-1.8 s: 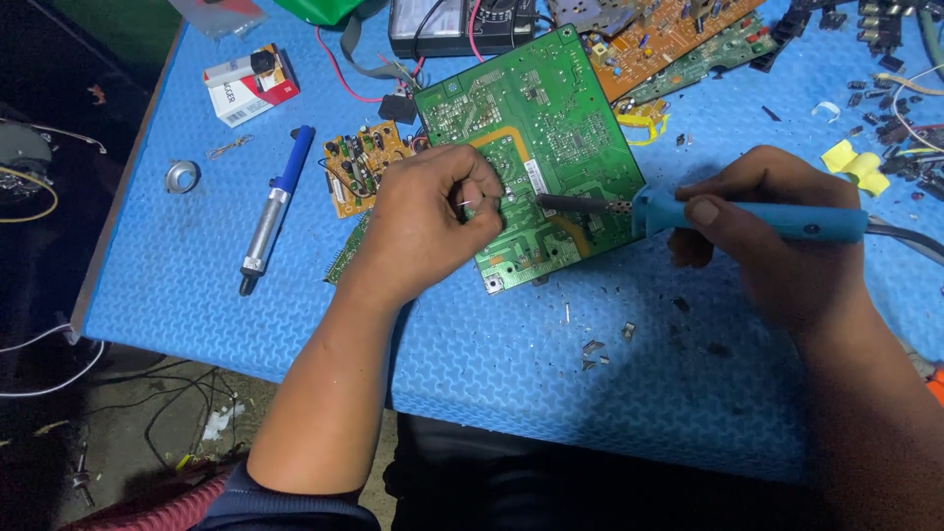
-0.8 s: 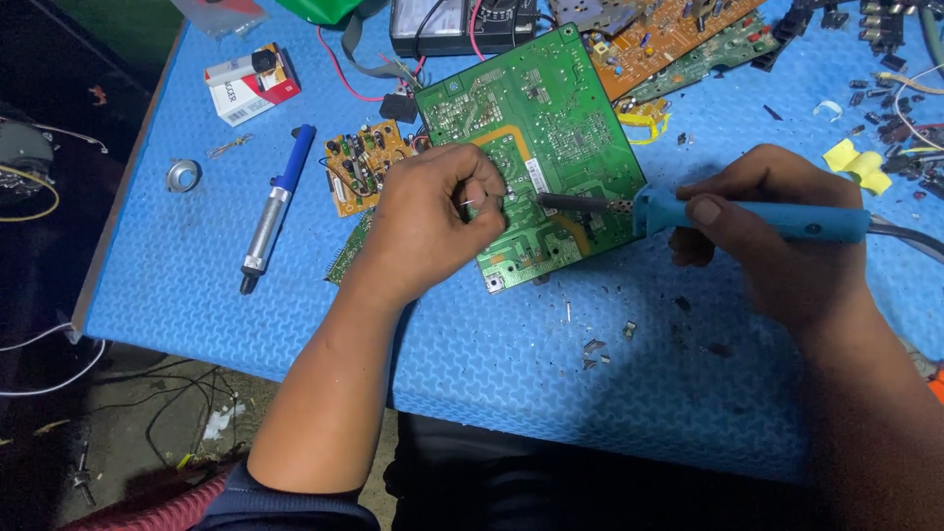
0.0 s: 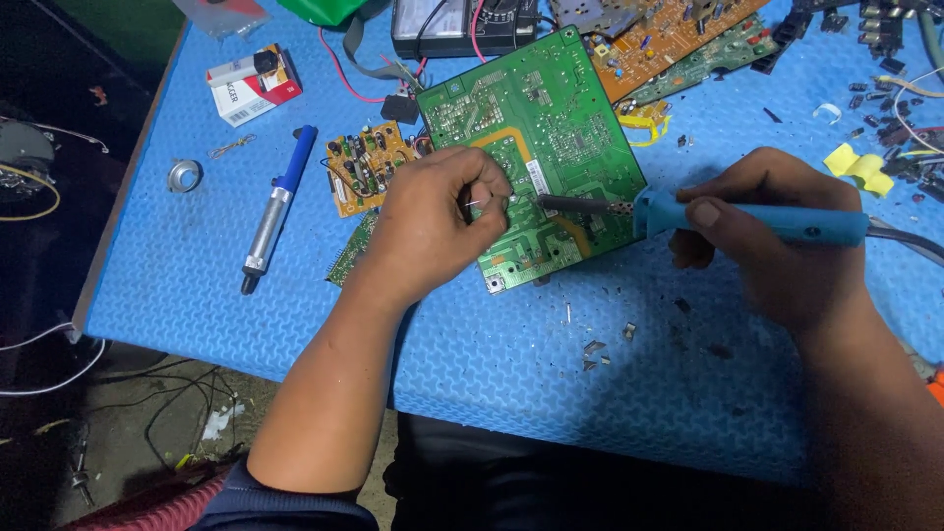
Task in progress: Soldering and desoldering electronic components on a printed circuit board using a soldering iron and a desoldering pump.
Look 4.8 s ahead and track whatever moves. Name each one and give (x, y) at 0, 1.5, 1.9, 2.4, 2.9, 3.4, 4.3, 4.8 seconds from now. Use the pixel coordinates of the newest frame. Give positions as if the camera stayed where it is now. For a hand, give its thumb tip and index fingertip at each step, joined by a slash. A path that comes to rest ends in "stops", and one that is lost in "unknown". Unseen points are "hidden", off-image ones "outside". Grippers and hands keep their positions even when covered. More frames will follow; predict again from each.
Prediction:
blue soldering iron: (704, 217) (702, 220) (702, 219) (700, 217) (698, 215) (723, 209) (710, 214) (709, 214)
right hand: (697, 205)/(697, 204) (697, 211)/(694, 203) (696, 210)/(694, 203) (695, 208)/(696, 203) (693, 206)/(696, 199) (722, 198)/(722, 200) (705, 200)/(707, 208) (706, 200)/(704, 206)

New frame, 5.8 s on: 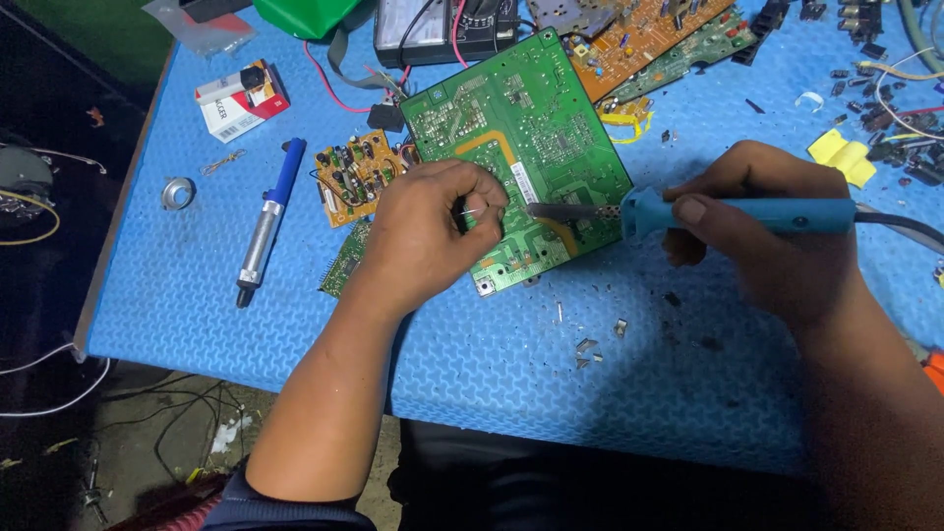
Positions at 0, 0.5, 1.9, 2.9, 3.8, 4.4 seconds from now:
blue soldering iron: (692, 214) (690, 215) (692, 226) (690, 229) (682, 252) (682, 252)
short piece of solder wire: (470, 211) (472, 211) (451, 199) (452, 199) (453, 204) (455, 208)
left hand: (482, 217)/(497, 212) (483, 217)/(498, 212) (460, 203)/(473, 192) (464, 207)/(476, 195) (465, 210)/(477, 195) (469, 216)/(478, 203)
right hand: (684, 205)/(682, 204) (682, 207)/(678, 202) (677, 221)/(680, 210) (675, 228)/(679, 214) (665, 259)/(671, 238) (667, 253)/(656, 233)

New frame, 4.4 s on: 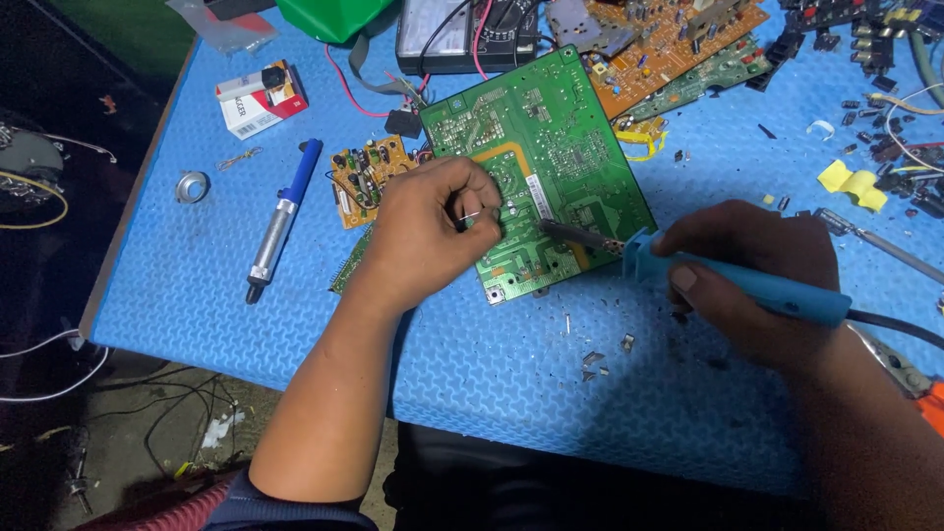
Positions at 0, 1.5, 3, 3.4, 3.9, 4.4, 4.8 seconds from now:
blue soldering iron: (693, 270) (695, 267) (709, 253) (709, 249) (705, 260) (698, 276) (697, 277)
right hand: (678, 270)/(668, 250) (680, 271)/(672, 252) (698, 251)/(686, 234) (698, 246)/(687, 234) (690, 262)/(679, 246) (680, 285)/(671, 258) (672, 284)/(669, 257)

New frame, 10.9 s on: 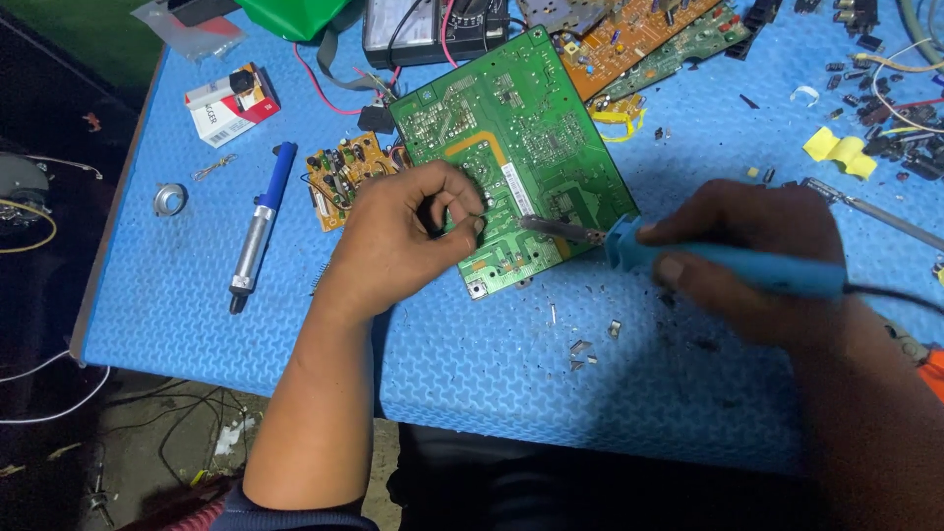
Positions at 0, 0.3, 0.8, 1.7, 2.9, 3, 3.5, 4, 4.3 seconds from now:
blue soldering iron: (683, 254) (712, 231) (698, 237) (688, 233) (687, 245) (686, 248) stops
short piece of solder wire: (475, 217) (453, 238) (454, 244) (458, 238) stops
left hand: (462, 228)/(474, 217) (466, 242)/(477, 233) (468, 242)/(476, 237) (467, 243)/(481, 231) (470, 241)/(485, 234) stops
right hand: (667, 263)/(656, 237) (697, 235)/(688, 215) (687, 239)/(676, 219) (682, 240)/(664, 223) (672, 255)/(657, 237) (671, 258)/(655, 239) (666, 266)/(653, 246) stops

